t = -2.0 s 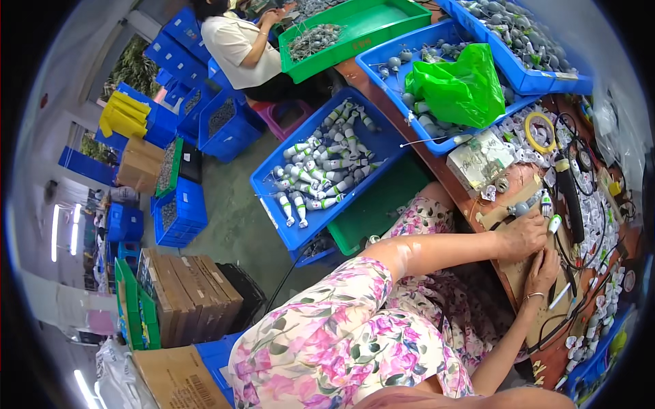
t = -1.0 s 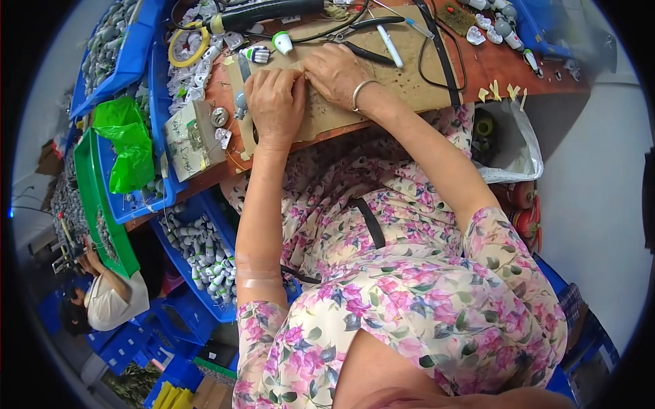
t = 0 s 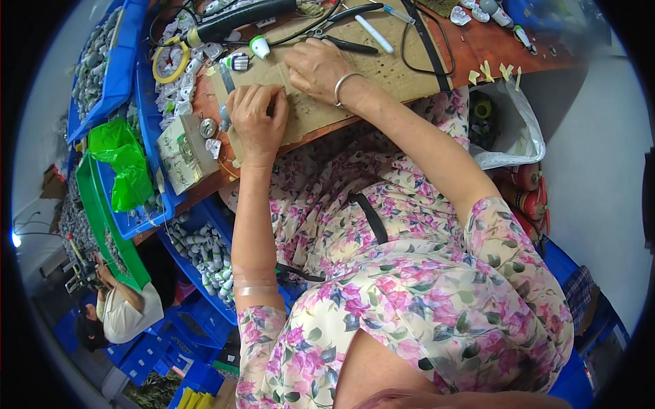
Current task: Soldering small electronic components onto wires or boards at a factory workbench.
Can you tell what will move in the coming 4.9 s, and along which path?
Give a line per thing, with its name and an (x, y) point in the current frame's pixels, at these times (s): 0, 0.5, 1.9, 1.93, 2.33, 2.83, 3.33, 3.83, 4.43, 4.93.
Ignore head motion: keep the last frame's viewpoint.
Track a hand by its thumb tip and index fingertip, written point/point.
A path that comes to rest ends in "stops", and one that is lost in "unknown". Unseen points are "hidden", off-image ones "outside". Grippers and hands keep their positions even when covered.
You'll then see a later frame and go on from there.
right hand: (288, 74)/(294, 66) (284, 78)/(285, 70) (283, 83)/(284, 77) (283, 83)/(284, 76) (282, 87)/(284, 80) (282, 81)/(283, 73) (284, 84)/(285, 77) stops

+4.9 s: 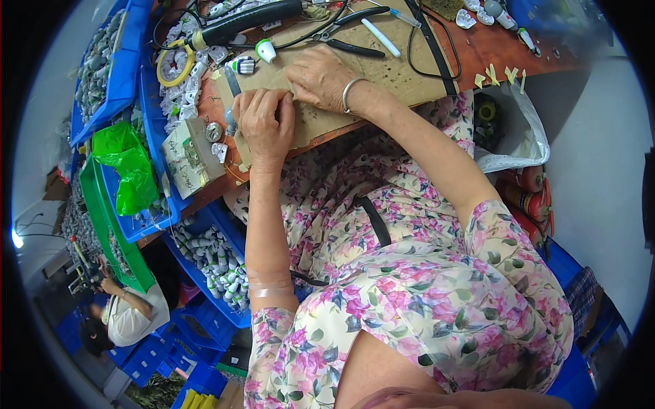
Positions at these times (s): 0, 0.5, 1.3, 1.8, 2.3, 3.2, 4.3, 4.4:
left hand: (289, 96)/(285, 96) (285, 96)/(280, 96) (282, 95)/(277, 96) (284, 97)/(280, 97) (276, 97)/(274, 99) (276, 101)/(273, 101) (260, 104)/(257, 104) (267, 102)/(265, 102)
right hand: (293, 89)/(295, 83) (291, 95)/(289, 86) (288, 92)/(290, 83) (289, 90)/(291, 84) (288, 77)/(296, 72) (283, 96)/(285, 89) unknown

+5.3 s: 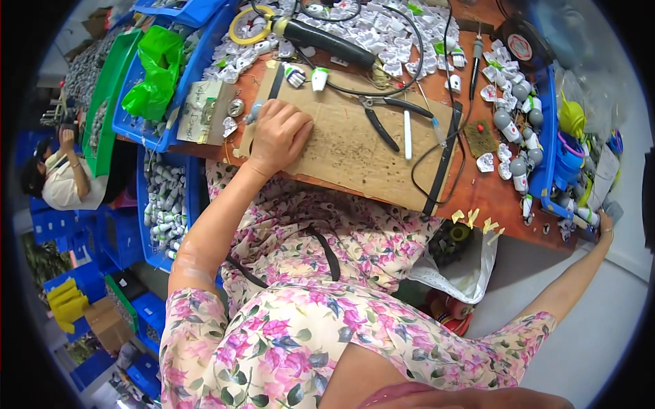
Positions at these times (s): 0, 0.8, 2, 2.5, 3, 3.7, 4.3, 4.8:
left hand: (309, 124)/(305, 122) (308, 125)/(306, 122) (297, 121)/(296, 118) stops
right hand: (599, 206)/(596, 216) (599, 210)/(598, 215) (597, 205)/(594, 214) (595, 206)/(595, 215) (596, 207)/(595, 215) (600, 210)/(600, 210) (603, 217)/(601, 217) (609, 241)/(609, 238)

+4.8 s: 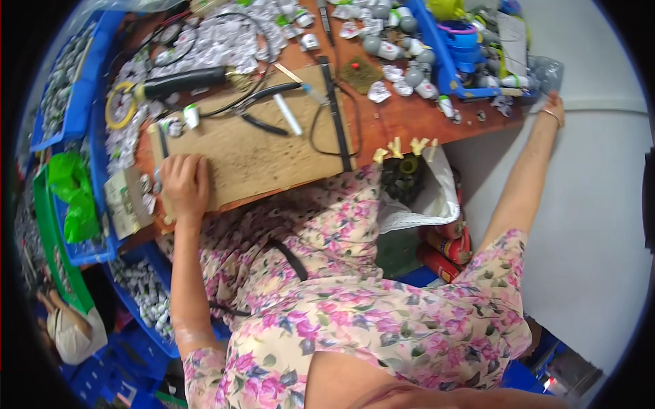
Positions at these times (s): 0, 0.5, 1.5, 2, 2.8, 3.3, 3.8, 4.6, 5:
black-handled wire cutters: (254, 108) (254, 108) (263, 105) (267, 139) (232, 127) (248, 159) (243, 167) stops
left hand: (202, 159)/(199, 159) (200, 150)/(194, 138) (236, 150)/(232, 144) (210, 153)/(214, 145) (219, 159)/(217, 155) (218, 149)/(221, 147) (223, 157)/(223, 156) stops
right hand: (558, 95)/(557, 92) (274, 152)/(270, 140) (282, 115)/(269, 80) (260, 152)/(262, 140) (227, 143)/(230, 128) (258, 165)/(258, 153) (256, 174)/(261, 167) stops

